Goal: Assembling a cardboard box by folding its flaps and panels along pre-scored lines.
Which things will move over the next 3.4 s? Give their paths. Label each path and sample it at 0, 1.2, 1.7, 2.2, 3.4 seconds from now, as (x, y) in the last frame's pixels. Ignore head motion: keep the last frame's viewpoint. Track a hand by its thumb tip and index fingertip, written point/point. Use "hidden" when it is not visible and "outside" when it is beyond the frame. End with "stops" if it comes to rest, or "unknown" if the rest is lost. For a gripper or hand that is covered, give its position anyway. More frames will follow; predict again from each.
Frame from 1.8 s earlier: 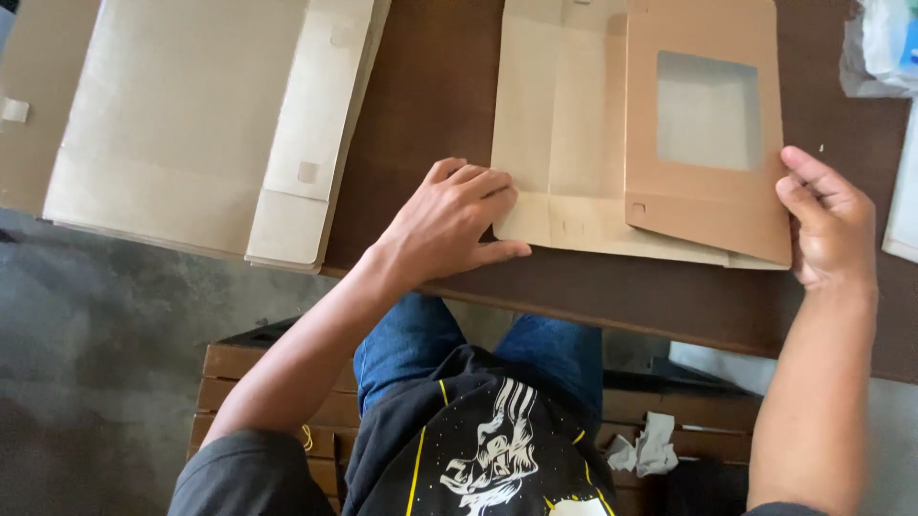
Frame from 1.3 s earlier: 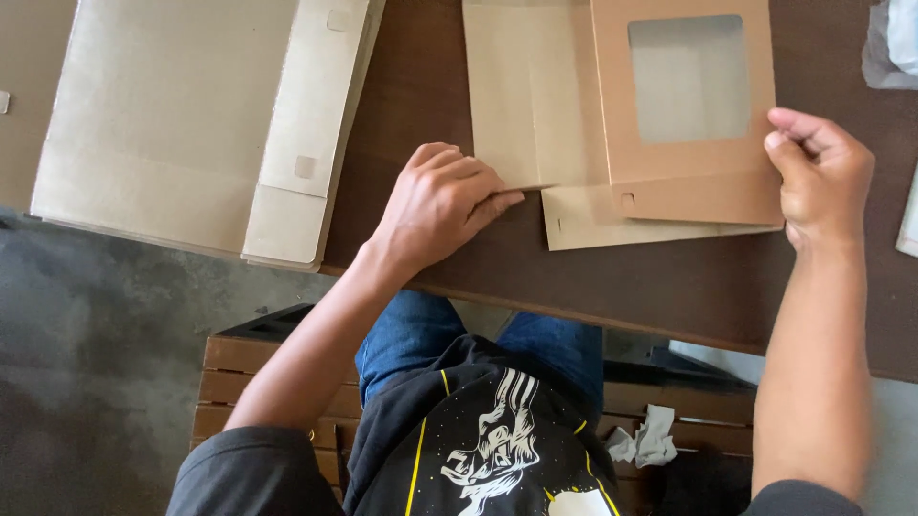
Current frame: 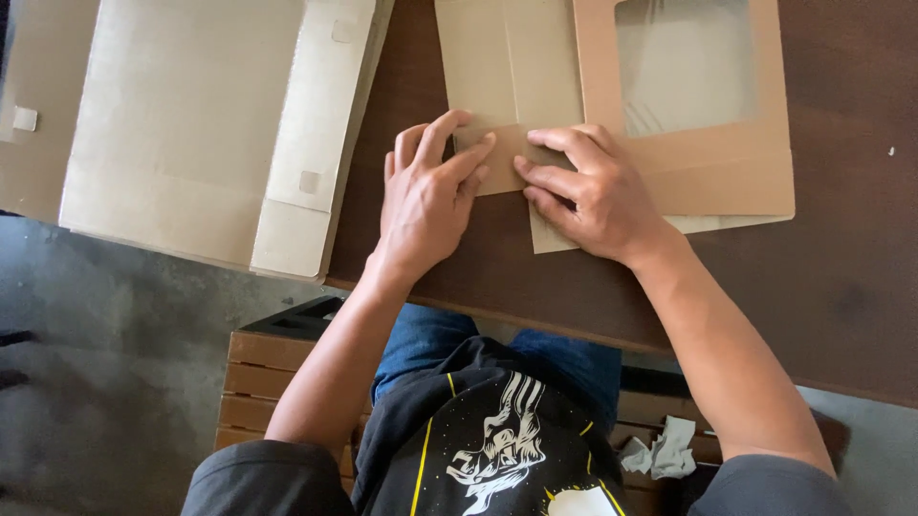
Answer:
brown cardboard box blank with window: (614, 89) (609, 90) (613, 87) (617, 74) (712, 73)
left hand: (481, 175)/(491, 147) (472, 166)/(489, 146) (502, 182)/(488, 144) (504, 185)/(486, 142) (467, 180)/(504, 157)
right hand: (525, 187)/(526, 175) (491, 217)/(492, 195) (522, 210)/(526, 193) (554, 222)/(555, 183) outside

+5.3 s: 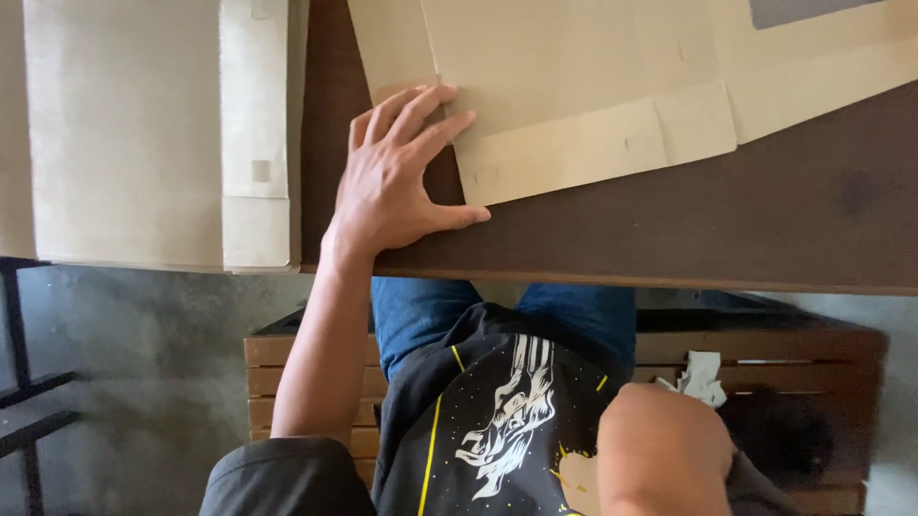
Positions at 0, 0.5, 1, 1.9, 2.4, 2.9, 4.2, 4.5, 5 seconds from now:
brown cardboard box blank with window: (667, 29) (669, 4) (669, 19) outside outside outside outside outside outside
left hand: (483, 217)/(466, 120) (486, 213)/(470, 119) (487, 213)/(469, 117) (476, 231)/(467, 125) (483, 207)/(464, 131) (456, 140)/(460, 138) (465, 120)/(471, 106) (460, 115)/(470, 105) (457, 107)/(472, 100)

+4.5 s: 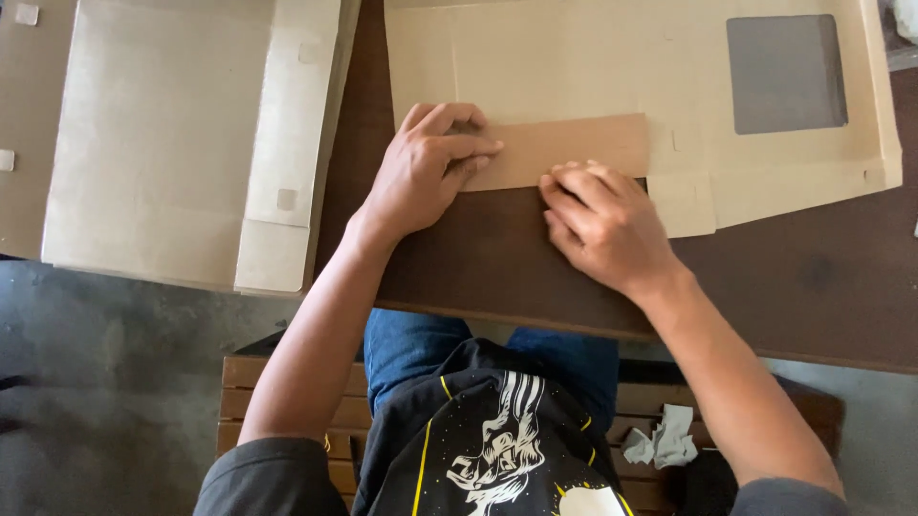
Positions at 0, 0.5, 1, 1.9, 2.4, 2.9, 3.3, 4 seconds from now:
brown cardboard box blank with window: (643, 75) (645, 69) (648, 65) (652, 61) (657, 61) (660, 63) (659, 65) (567, 76)
left hand: (486, 160)/(496, 153) (484, 153)/(498, 149) (483, 152)/(494, 146) (486, 149)/(497, 138) (488, 147)/(499, 140) (484, 148)/(435, 99) (451, 141)/(369, 96) (330, 140)/(314, 76)
right hand: (542, 208)/(545, 195) (488, 217)/(484, 199) (594, 196)/(589, 172) (487, 212)/(484, 190) (571, 193)/(567, 174) (640, 193)/(642, 173) (631, 191)/(645, 171) (614, 212)/(621, 187)

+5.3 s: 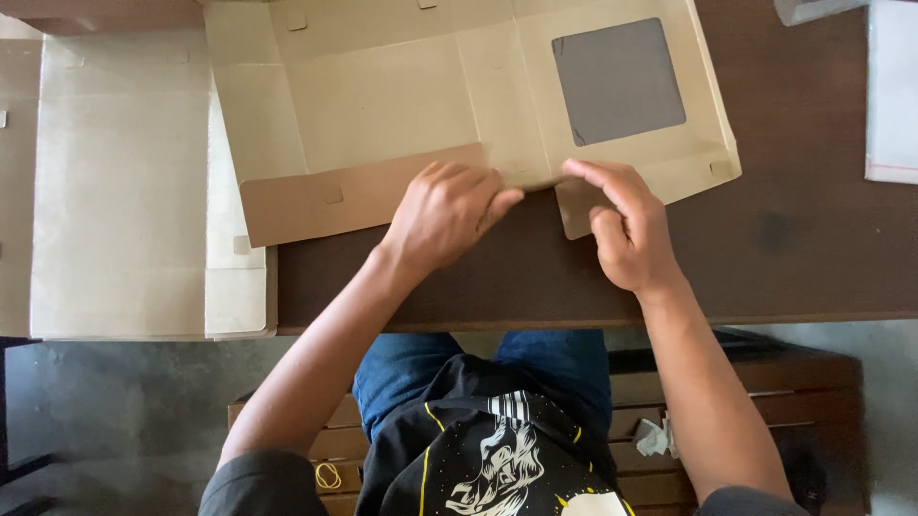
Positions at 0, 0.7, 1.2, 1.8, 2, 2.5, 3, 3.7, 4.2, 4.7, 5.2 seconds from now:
left hand: (518, 200)/(496, 196) (516, 179)/(494, 137) (503, 180)/(503, 156) (495, 168)/(504, 160) (501, 178)/(502, 163) (502, 176)/(502, 161) (493, 171)/(502, 161) stops
right hand: (597, 204)/(570, 165) (560, 219)/(544, 179) (552, 220)/(539, 188) (510, 229)/(505, 204) (528, 217)/(522, 199) (554, 204)/(555, 190) (500, 242)/(499, 205) (544, 200)/(552, 191) (504, 228)/(508, 201) (516, 219)/(522, 196) (566, 200)/(573, 176)

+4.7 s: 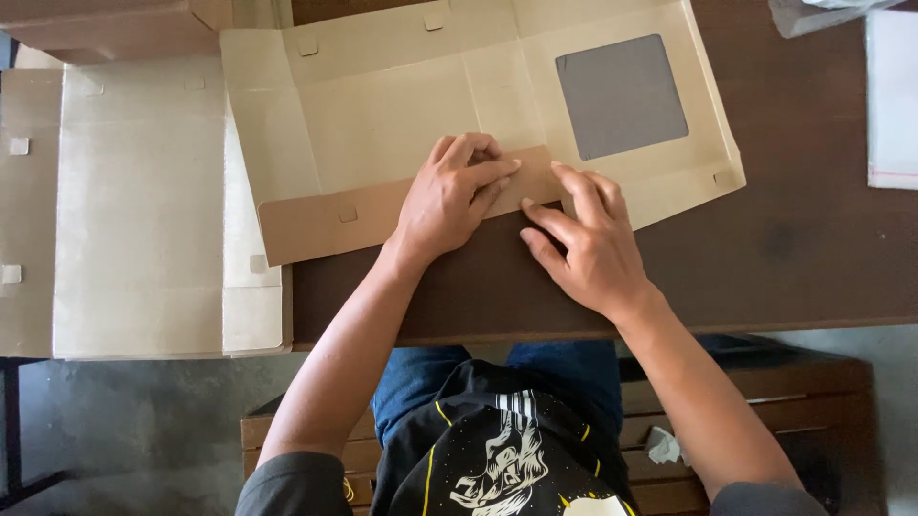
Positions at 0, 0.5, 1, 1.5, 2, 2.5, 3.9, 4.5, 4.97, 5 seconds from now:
left hand: (505, 184)/(511, 173) (502, 185)/(515, 176) (523, 210)/(528, 189) (589, 245)/(544, 186) (587, 243)/(544, 181) (571, 233)/(557, 209) (601, 213)/(566, 188) (594, 172)/(579, 144) (569, 166)/(581, 149) (560, 163)/(586, 150)
right hand: (525, 231)/(530, 208) (574, 211)/(580, 187) (746, 151)/(733, 130) (774, 146)/(753, 129) (771, 146)/(749, 131) (774, 166)/(743, 139) (794, 165)/(763, 143) (728, 155)/(732, 137) (721, 161)/(724, 134) (720, 160)/(721, 137)

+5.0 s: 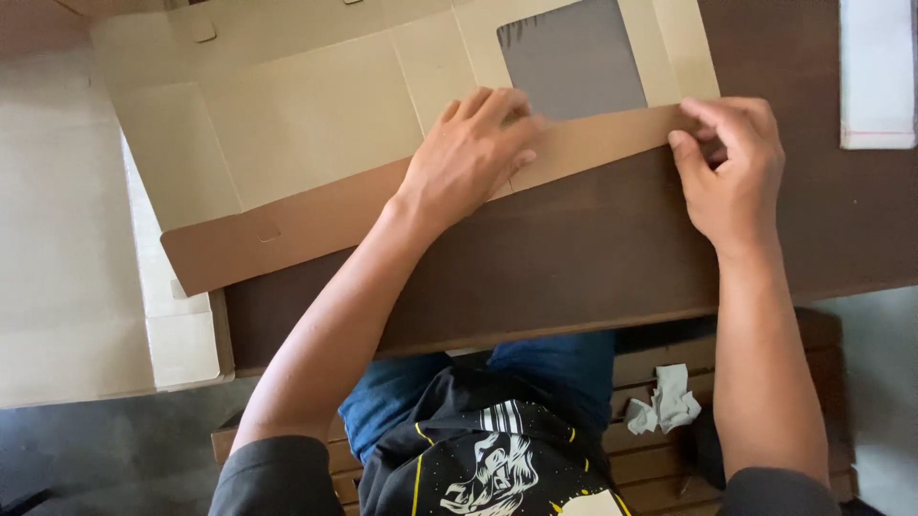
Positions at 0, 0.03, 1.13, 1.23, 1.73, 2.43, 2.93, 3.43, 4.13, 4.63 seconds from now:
left hand: (521, 151)/(532, 133) (511, 149)/(536, 134) (520, 160)/(535, 160) (520, 162)/(534, 159) (529, 152)/(538, 157) (548, 167)/(567, 161) (673, 180)/(679, 133) (710, 143)/(684, 132) (680, 123)/(673, 114) (662, 121)/(693, 121)
right hand: (683, 136)/(684, 106) (681, 134)/(681, 110) (535, 215)/(514, 202) (536, 213)/(512, 200) (642, 175)/(619, 155) (714, 150)/(691, 130) (751, 148)/(729, 107) (726, 140)/(724, 113) (724, 136)/(733, 105) (734, 145)/(707, 127)

